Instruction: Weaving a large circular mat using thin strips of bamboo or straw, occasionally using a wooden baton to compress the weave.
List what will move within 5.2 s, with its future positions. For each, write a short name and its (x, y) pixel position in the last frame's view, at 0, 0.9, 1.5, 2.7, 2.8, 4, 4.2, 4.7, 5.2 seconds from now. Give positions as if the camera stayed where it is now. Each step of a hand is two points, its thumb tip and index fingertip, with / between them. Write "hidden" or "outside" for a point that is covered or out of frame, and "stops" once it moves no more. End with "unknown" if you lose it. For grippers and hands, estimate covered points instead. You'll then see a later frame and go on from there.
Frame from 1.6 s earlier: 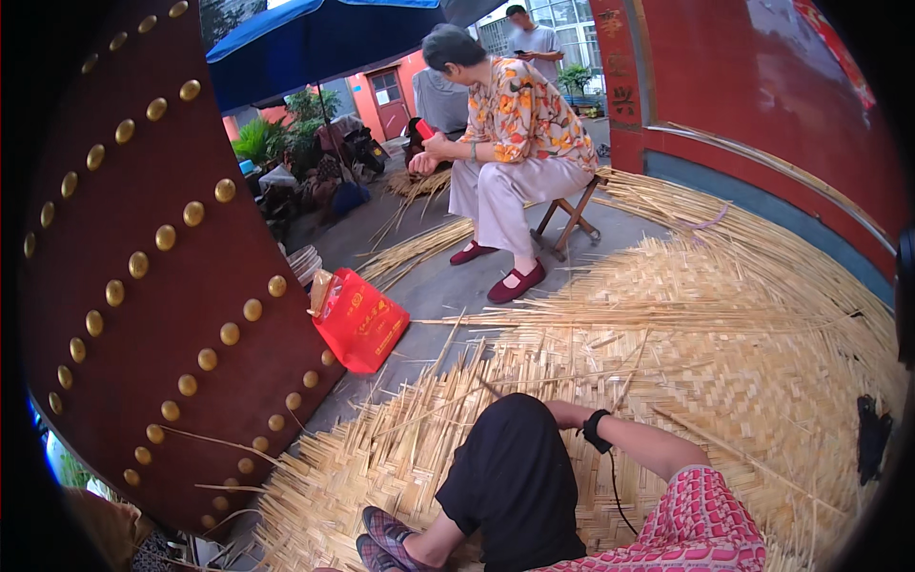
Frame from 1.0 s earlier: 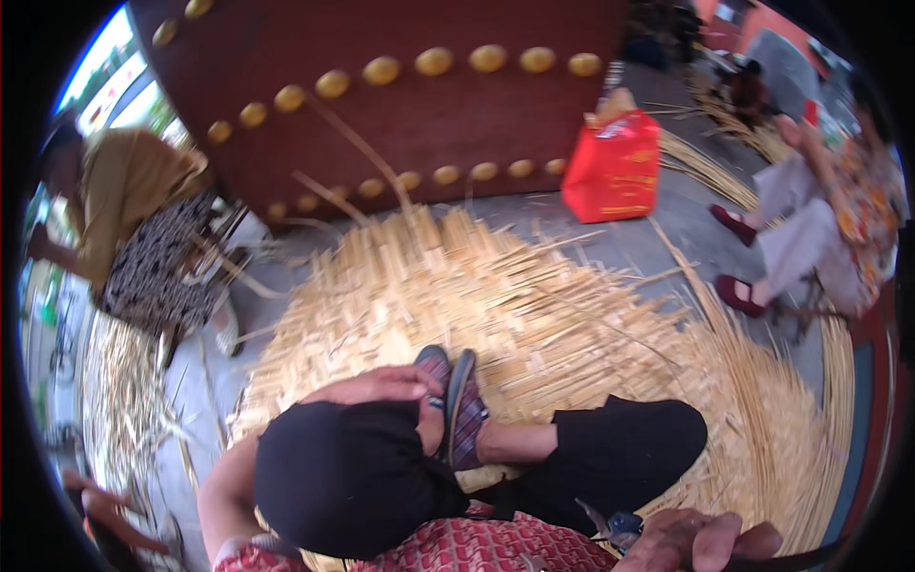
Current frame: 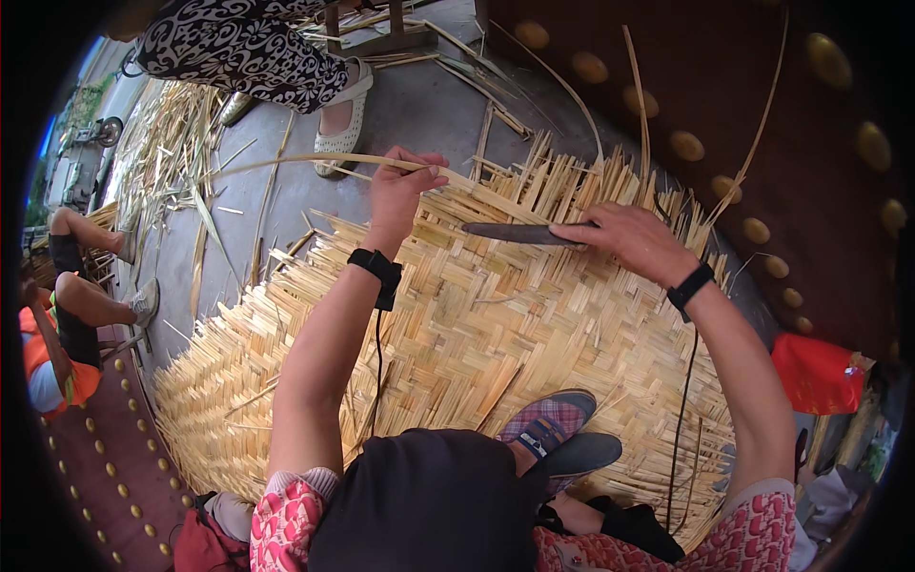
long dark metal weaving knife: (550, 235) (536, 359) (510, 385) stops
long thin bamboo strip: (400, 163) (648, 422) hidden hidden hidden hidden hidden hidden hidden
left hand: (437, 168)/(428, 162) (528, 230)/(534, 230) (456, 205)/(459, 187) (541, 225)/(544, 217) (542, 229)/(544, 219) (599, 370)/(599, 359) (627, 390)/(633, 378) (630, 355)/(635, 342) (612, 350)/(619, 335)
right hand: (610, 238)/(565, 220) (562, 393)/(554, 365) (563, 269)/(558, 238) (566, 270)/(568, 260) (566, 265)/(569, 256) (622, 356)/(623, 348) (648, 365)/(651, 362) (645, 389)/(647, 389) (619, 390)/(619, 388)

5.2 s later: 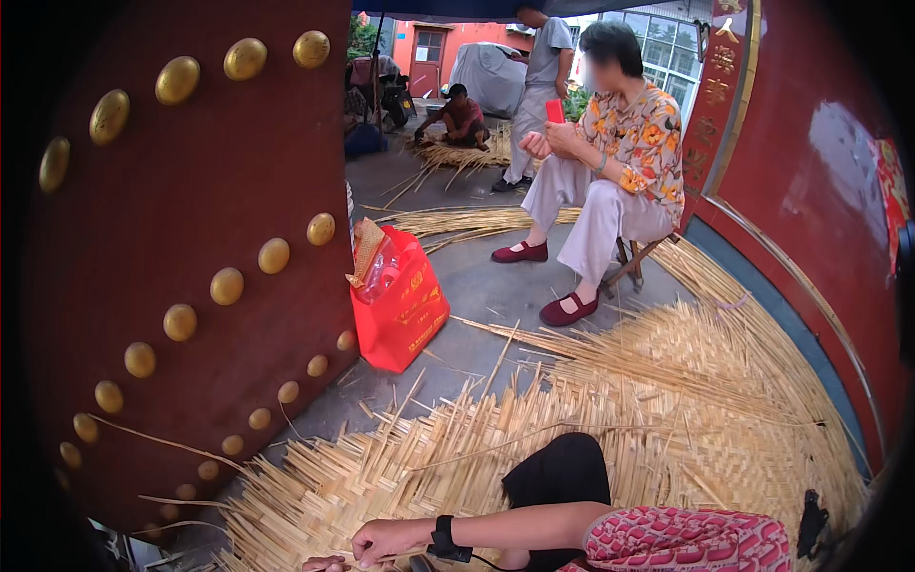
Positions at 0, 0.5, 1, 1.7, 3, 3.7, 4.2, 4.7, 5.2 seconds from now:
flat pale bamboo strip: hidden (301, 564) (305, 551) (308, 537) (282, 488) (247, 539) (255, 539) (284, 543) (287, 540)
left hand: (336, 564)/(325, 559) (329, 560)/(322, 557) (337, 551)/(329, 546) (253, 545)/(254, 546) (273, 532)/(262, 525) (273, 534)/(262, 524) (240, 553)/(237, 557) outside outside
right hand: (362, 565)/(365, 562) (350, 553)/(353, 544) (366, 550)/(364, 545) (378, 548)/(378, 544) (347, 526)/(347, 523) (266, 514)/(250, 513) (266, 516)/(262, 518) (291, 525)/(282, 519) (259, 560)/(251, 563)

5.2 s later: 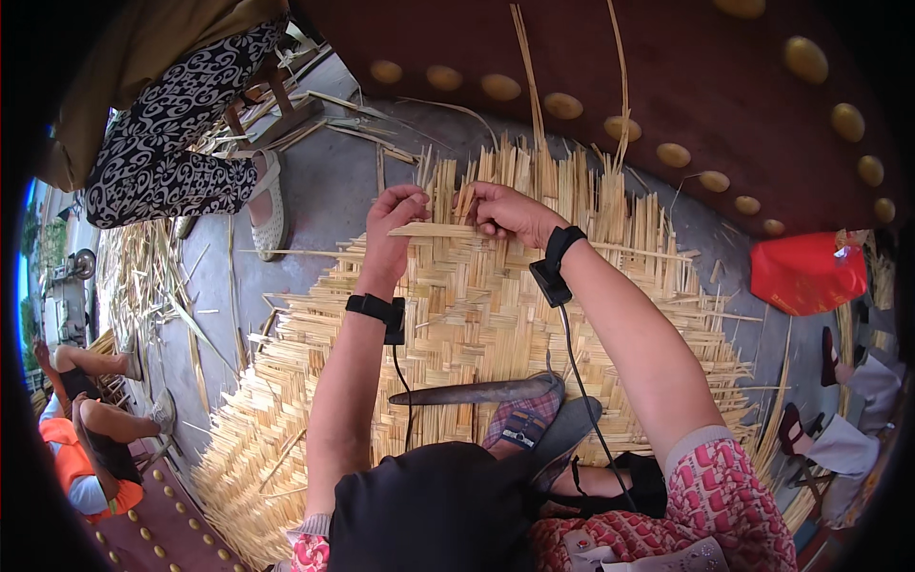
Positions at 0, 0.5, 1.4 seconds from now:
flat pale bamboo strip: (532, 239) (561, 229) (564, 239)
left hand: (418, 196)/(419, 189) (458, 218)/(458, 211) (461, 221)/(465, 206)
right hand: (475, 214)/(460, 204) (486, 216)/(482, 199) (485, 219)/(486, 211)

